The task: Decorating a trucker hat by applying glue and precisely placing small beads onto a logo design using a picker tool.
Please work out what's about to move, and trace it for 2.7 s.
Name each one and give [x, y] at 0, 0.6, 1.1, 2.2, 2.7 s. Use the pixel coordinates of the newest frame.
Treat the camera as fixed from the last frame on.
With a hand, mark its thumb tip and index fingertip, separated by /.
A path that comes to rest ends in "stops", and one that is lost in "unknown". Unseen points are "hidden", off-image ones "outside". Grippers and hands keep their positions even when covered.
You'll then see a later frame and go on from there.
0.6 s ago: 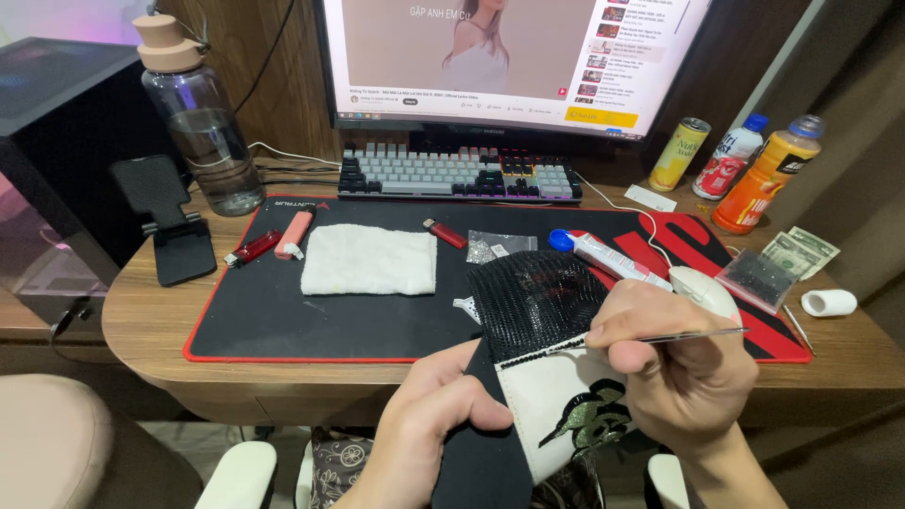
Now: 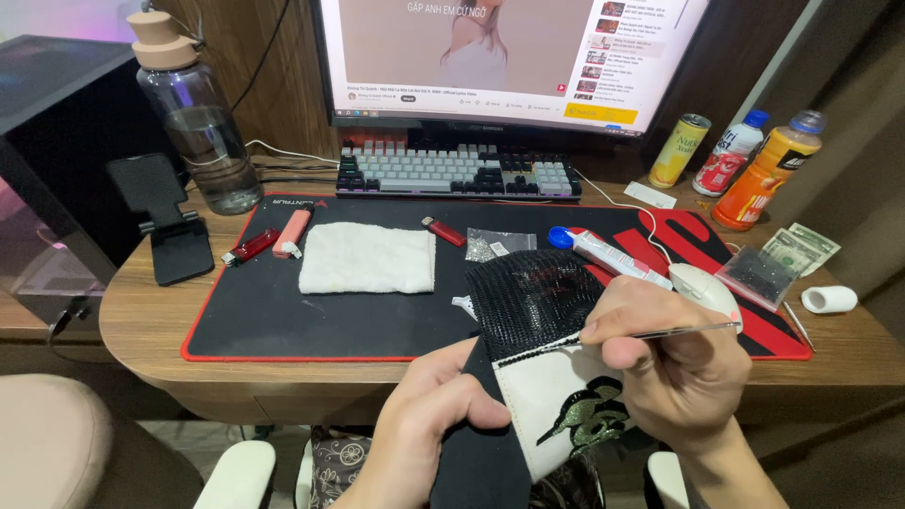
thin metal picker tool: [649, 334] [646, 333] [646, 332] [647, 354] [646, 370]
left hand: [496, 411]/[497, 402] [496, 412]/[503, 398] [495, 410]/[494, 397] [488, 404]/[474, 397] [489, 401]/[475, 394]
right hand: [615, 354]/[592, 337] [613, 351]/[592, 335] [614, 348]/[594, 333] [601, 370]/[583, 341] [601, 384]/[584, 352]

